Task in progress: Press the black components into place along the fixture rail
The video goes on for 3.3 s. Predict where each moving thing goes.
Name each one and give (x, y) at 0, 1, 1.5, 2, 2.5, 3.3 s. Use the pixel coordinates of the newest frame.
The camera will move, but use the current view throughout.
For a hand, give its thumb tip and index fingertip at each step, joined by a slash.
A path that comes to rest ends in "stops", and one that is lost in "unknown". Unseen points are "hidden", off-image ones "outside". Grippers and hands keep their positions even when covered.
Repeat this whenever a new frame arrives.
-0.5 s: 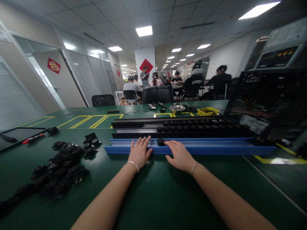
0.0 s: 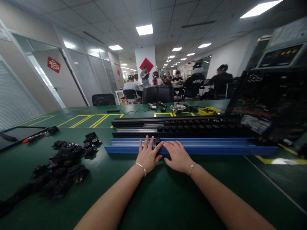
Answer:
small black plastic component: (158, 141) (151, 140) (146, 140) (143, 140) (136, 141) (129, 141)
left hand: (161, 156)/(163, 142) (157, 156)/(155, 142) (152, 155)/(150, 141) (149, 155)/(149, 141) (143, 154)/(141, 141) (137, 152)/(135, 141)
right hand: (166, 158)/(161, 145) (170, 153)/(164, 144) stops

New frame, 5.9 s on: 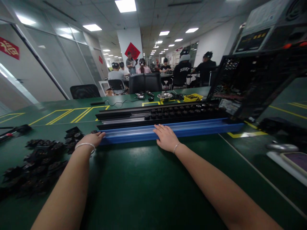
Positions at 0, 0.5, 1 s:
small black plastic component: hidden (91, 134) (73, 135)

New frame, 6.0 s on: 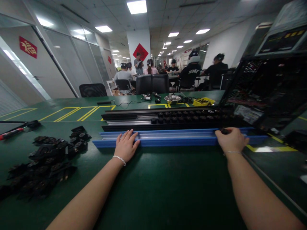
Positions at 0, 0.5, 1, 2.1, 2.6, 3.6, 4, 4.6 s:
small black plastic component: (224, 132) (221, 131) (214, 131) (193, 132) (190, 132) (185, 132) (182, 131) (180, 132)
right hand: (217, 131)/(224, 131) (215, 131)/(221, 130) (208, 131)/(214, 128) (189, 132)/(193, 128) (186, 132)/(189, 129) (181, 133)/(184, 128) (179, 134)/(182, 128) (184, 135)/(184, 134)

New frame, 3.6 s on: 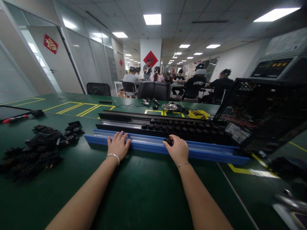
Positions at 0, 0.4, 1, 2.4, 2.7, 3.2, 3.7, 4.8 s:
small black plastic component: (169, 141) (167, 140) (165, 141) (156, 139) (153, 139) (151, 139) (147, 138) hidden
left hand: (129, 140)/(127, 134) (152, 145)/(149, 137) (153, 151)/(154, 140) (155, 154)/(160, 141) (155, 153)/(158, 140) (154, 153)/(156, 140) (152, 152)/(151, 139) unknown
right hand: (165, 142)/(169, 137) (163, 142)/(167, 137) (168, 144)/(168, 143) (165, 145)/(162, 142) (165, 144)/(163, 143) (165, 144)/(162, 143) (165, 143)/(163, 146) (166, 143)/(164, 147)

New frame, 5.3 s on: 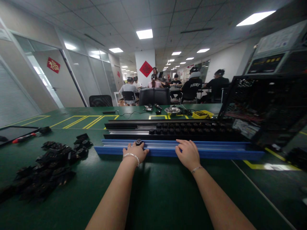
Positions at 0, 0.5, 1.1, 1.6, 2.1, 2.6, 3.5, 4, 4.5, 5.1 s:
small black plastic component: (139, 142) (130, 142) (123, 142) (116, 142) (115, 142) (112, 142) (100, 142) hidden hidden hidden
left hand: (148, 149)/(144, 143) (139, 145)/(135, 143) (132, 144)/(128, 143) (123, 143)/(121, 142) (119, 144)/(120, 144) (118, 144)/(118, 141) (103, 143)/(105, 142) unknown

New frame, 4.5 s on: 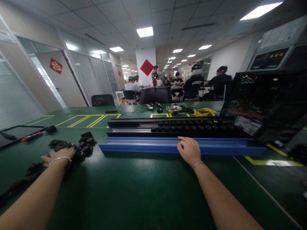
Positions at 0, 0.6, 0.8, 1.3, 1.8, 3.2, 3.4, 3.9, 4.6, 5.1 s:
small black plastic component: hidden hidden hidden hidden hidden (236, 140) (236, 140) (229, 140) (225, 140) (217, 139)
left hand: (74, 144)/(69, 147) (165, 150)/(162, 140) stops
right hand: (180, 143)/(178, 148) (180, 143)/(179, 145) (186, 142)/(184, 138) (226, 137)/(241, 129) (241, 140)/(256, 137) (232, 140)/(236, 138) (233, 140)/(236, 138) (225, 140)/(229, 138) (221, 140)/(224, 138) (213, 140)/(216, 138)

